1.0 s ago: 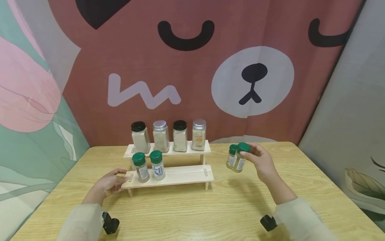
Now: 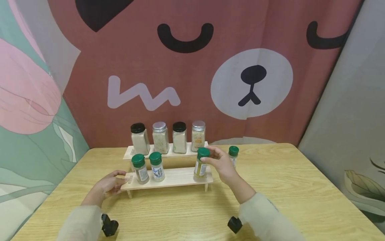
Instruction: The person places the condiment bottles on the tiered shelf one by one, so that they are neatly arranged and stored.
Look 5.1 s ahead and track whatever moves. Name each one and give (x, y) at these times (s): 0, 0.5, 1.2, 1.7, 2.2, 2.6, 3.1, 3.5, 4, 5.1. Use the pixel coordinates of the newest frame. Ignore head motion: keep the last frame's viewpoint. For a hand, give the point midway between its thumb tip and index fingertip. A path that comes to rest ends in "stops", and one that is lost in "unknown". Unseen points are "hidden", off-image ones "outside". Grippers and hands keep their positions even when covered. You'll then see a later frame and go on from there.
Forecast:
green-capped spice bottle with yellowish powder: (201, 164) (187, 165) (180, 165) stops
right hand: (204, 154) (189, 155) (181, 156) (179, 157) (181, 158) (190, 156) (210, 154) (225, 152) (239, 152) (235, 149)

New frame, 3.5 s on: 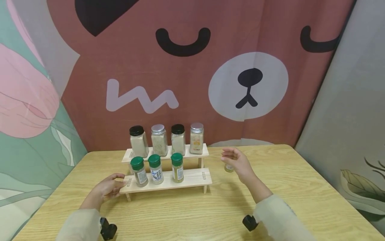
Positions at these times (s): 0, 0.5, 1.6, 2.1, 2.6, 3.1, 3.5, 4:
green-capped spice bottle with beige powder: (230, 162) (230, 162) (230, 159) (229, 159) (226, 158) (218, 160) (207, 164) (199, 166)
right hand: (223, 154) (237, 154) (233, 151) (232, 150) (229, 149) (221, 151) (210, 154) (199, 156)

